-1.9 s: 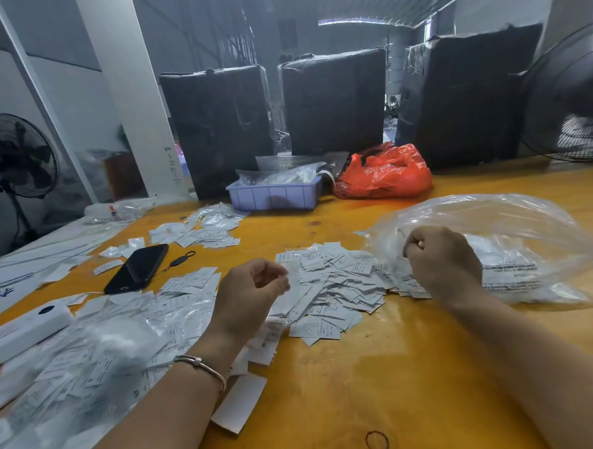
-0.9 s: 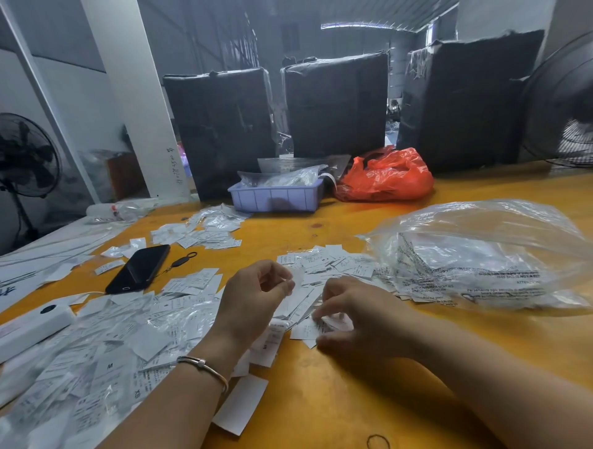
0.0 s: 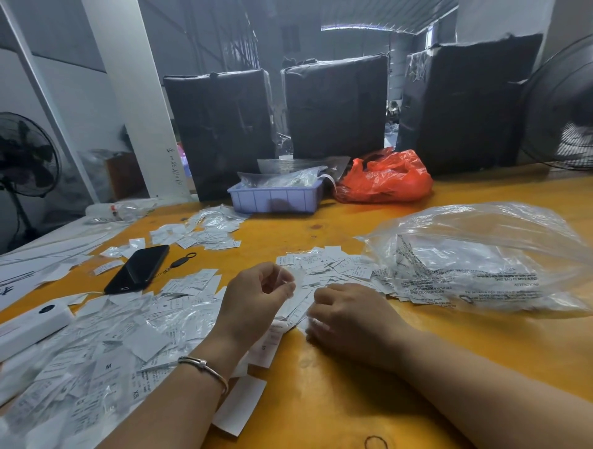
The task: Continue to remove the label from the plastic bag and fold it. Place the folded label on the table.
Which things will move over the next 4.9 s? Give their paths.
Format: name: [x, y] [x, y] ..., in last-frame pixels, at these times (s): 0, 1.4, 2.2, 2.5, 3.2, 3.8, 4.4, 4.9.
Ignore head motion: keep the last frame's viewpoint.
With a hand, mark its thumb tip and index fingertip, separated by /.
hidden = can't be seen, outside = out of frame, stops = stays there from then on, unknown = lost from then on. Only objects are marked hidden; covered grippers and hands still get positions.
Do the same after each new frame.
white printed label: hidden [306, 322] [343, 278] [344, 289] [337, 261] [336, 271] [334, 277] [327, 269]
small clear plastic pouch: [293, 282] [287, 285] [298, 299] [303, 298] [312, 299] [312, 300] [316, 301] [320, 299]
left hand: [293, 284]/[294, 283] [287, 283]/[289, 284] [298, 284]/[307, 287] [304, 285]/[314, 281] [320, 300]/[317, 298] [319, 299]/[318, 300] [324, 301]/[324, 307] [324, 298]/[326, 302]
right hand: [301, 321]/[310, 316] [311, 334]/[307, 337] [350, 278]/[336, 270] [338, 287]/[335, 270] [344, 260]/[340, 262] [341, 268]/[341, 273] [343, 270]/[347, 277] [338, 260]/[331, 266]

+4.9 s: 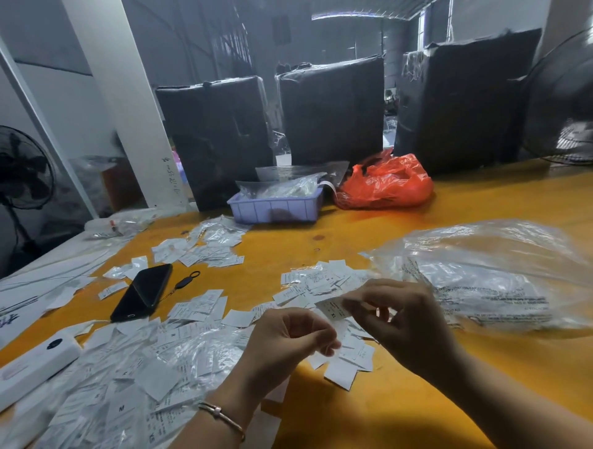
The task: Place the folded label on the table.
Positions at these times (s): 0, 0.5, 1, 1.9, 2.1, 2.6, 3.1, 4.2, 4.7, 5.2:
white printed label: [337, 306] [344, 303] [344, 311] [332, 312] [329, 315] [317, 322] [312, 334] hidden hidden hidden
small clear plastic pouch: [331, 331] [326, 329] [330, 325] [321, 326] [318, 325] [316, 329] [311, 339] hidden hidden hidden
small clear plastic pouch: hidden hidden hidden hidden hidden hidden hidden hidden [362, 312] [332, 336]
left hand: [335, 330]/[337, 334] [332, 330]/[333, 336] [338, 328]/[338, 332] [327, 324]/[329, 324] [321, 319]/[322, 322] [331, 328]/[332, 325] [329, 330]/[327, 330] [263, 310]/[275, 305] [301, 306]/[297, 297] [349, 351]/[342, 334]
right hand: [348, 299]/[341, 300] [353, 293]/[347, 295] [354, 304]/[347, 303] [354, 305]/[340, 291] [353, 312]/[339, 289] [345, 320]/[334, 297] [341, 333]/[320, 325] [440, 266]/[446, 279] [354, 295]/[367, 311] [321, 322]/[345, 339]

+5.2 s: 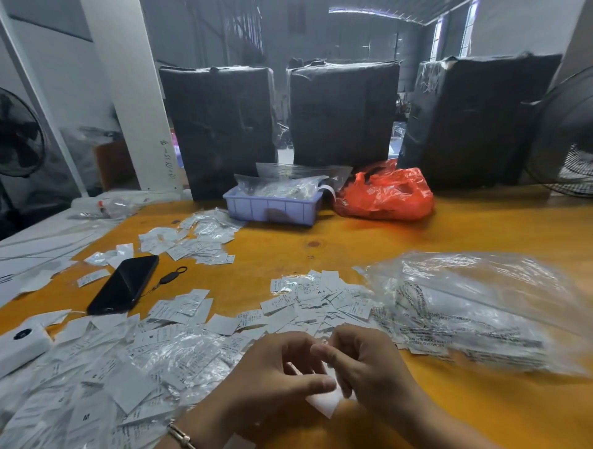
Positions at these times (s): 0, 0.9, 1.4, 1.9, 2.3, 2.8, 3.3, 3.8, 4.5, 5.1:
white printed label: hidden hidden hidden [321, 382] [325, 371] [319, 335] [332, 325] [333, 321] [338, 357] [323, 360]
small clear plastic pouch: [320, 361] [297, 340] [285, 328] [284, 330] [291, 334] [304, 344] [312, 365] [315, 355] [317, 369] [315, 371]
left hand: [335, 380]/[330, 359] [291, 336]/[297, 335] [287, 319]/[277, 325] [285, 322]/[289, 322] [289, 340]/[282, 328] [315, 355]/[305, 348] [313, 357]/[313, 362] [317, 354]/[312, 356] [319, 359]/[321, 365] [323, 364]/[324, 371]
right hand: [310, 347]/[332, 366] [345, 322]/[355, 328] [311, 367]/[315, 349] [306, 397]/[313, 365] [329, 380]/[335, 371] [319, 343]/[315, 335] [334, 341]/[324, 332] [353, 321]/[350, 312] [352, 343]/[347, 345] [328, 347]/[325, 339]

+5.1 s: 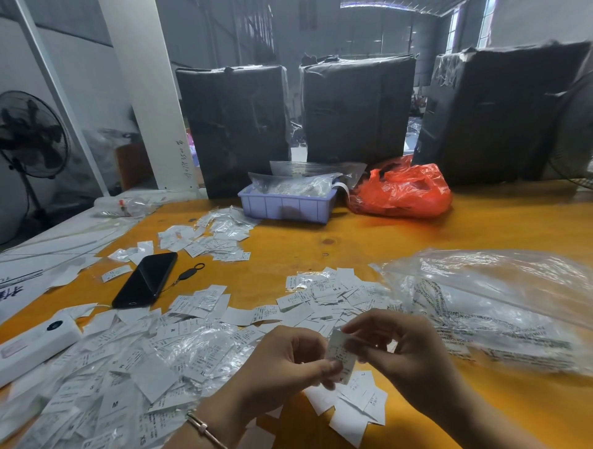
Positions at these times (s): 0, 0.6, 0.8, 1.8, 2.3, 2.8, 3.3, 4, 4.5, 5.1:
white printed label: [341, 356] [326, 367] [299, 349] hidden hidden hidden hidden hidden hidden hidden
white printed label: hidden hidden [348, 382] [348, 382] [348, 382] [342, 382] [342, 382] [346, 353] [341, 365] [381, 302]
small clear plastic pouch: [334, 367] [325, 368] [298, 351] hidden hidden hidden hidden hidden hidden hidden
small clear plastic pouch: hidden hidden hidden hidden [337, 352] [315, 336] [315, 335] [320, 339] [331, 362] [326, 342]
left hand: [341, 360]/[342, 366] [337, 345]/[337, 355] [310, 325]/[312, 326] [346, 371]/[345, 347] [330, 357]/[335, 343] [317, 336]/[311, 337] [317, 329]/[322, 334] [325, 337]/[319, 333] [337, 355]/[336, 352] [332, 342]/[328, 344]
right hand: [346, 343]/[343, 335] [337, 341]/[333, 350] [386, 309]/[381, 314] [447, 291]/[458, 295] [343, 344]/[339, 345] [333, 392]/[349, 376] [332, 391]/[350, 369] [348, 359]/[357, 352] [325, 360]/[333, 368] [376, 317]/[377, 283]

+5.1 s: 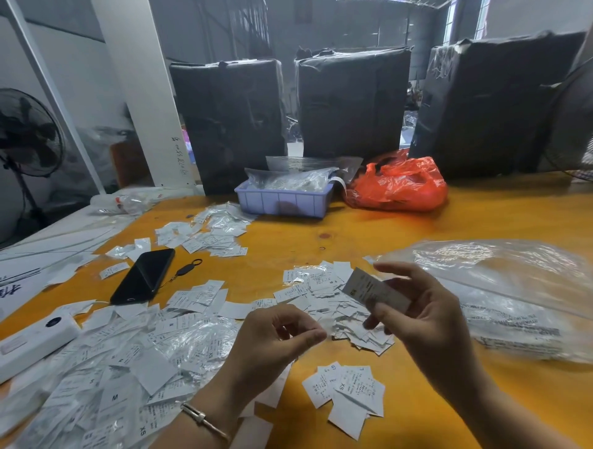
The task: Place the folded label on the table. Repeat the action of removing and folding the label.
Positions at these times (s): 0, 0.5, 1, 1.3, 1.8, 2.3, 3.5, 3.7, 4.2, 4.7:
white printed label: [375, 293] [335, 324] [348, 330] [349, 345] [342, 336] [325, 347] hidden hidden hidden hidden
small clear plastic pouch: [322, 333] [321, 340] [330, 351] [329, 363] [330, 358] [323, 351] hidden hidden hidden hidden
left hand: [327, 333]/[323, 335] [332, 344]/[329, 348] [339, 359]/[337, 363] [340, 368]/[336, 371] [338, 356]/[337, 364] [335, 345]/[332, 358] [251, 310]/[262, 321] [249, 315]/[259, 328] [345, 383]/[342, 337] [361, 394]/[359, 365]
right hand: [370, 307]/[371, 274] [352, 322]/[350, 320] [357, 328]/[356, 331] [362, 338]/[355, 342] [355, 319]/[352, 309] [341, 329]/[335, 323] [460, 301]/[451, 291] [462, 301]/[456, 307] [456, 292]/[455, 296] [453, 286]/[458, 287]

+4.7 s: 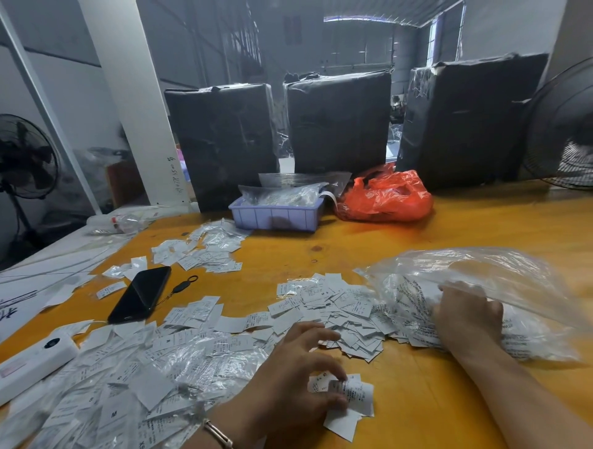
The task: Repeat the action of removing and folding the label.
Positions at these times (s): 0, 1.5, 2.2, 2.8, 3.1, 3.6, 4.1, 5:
white printed label: [350, 394] [327, 345] [327, 333] [333, 338] [327, 345] [352, 312] [360, 307] [340, 319]
small clear plastic pouch: hidden [340, 343] [332, 339] [325, 342] [322, 350] [319, 354] [314, 336] [325, 352]
left hand: [351, 400]/[349, 372] [330, 351]/[332, 349] [326, 340]/[328, 342] [323, 345]/[307, 300] [331, 348]/[330, 337] [324, 345]/[318, 346] [314, 331]/[314, 329] [327, 348]/[327, 355]
right hand: [437, 292]/[442, 294] [338, 332]/[346, 335] [334, 334]/[340, 337] [325, 332]/[325, 340] [326, 348]/[329, 354] [350, 315]/[355, 316] [363, 311]/[351, 276] [346, 329]/[337, 330]

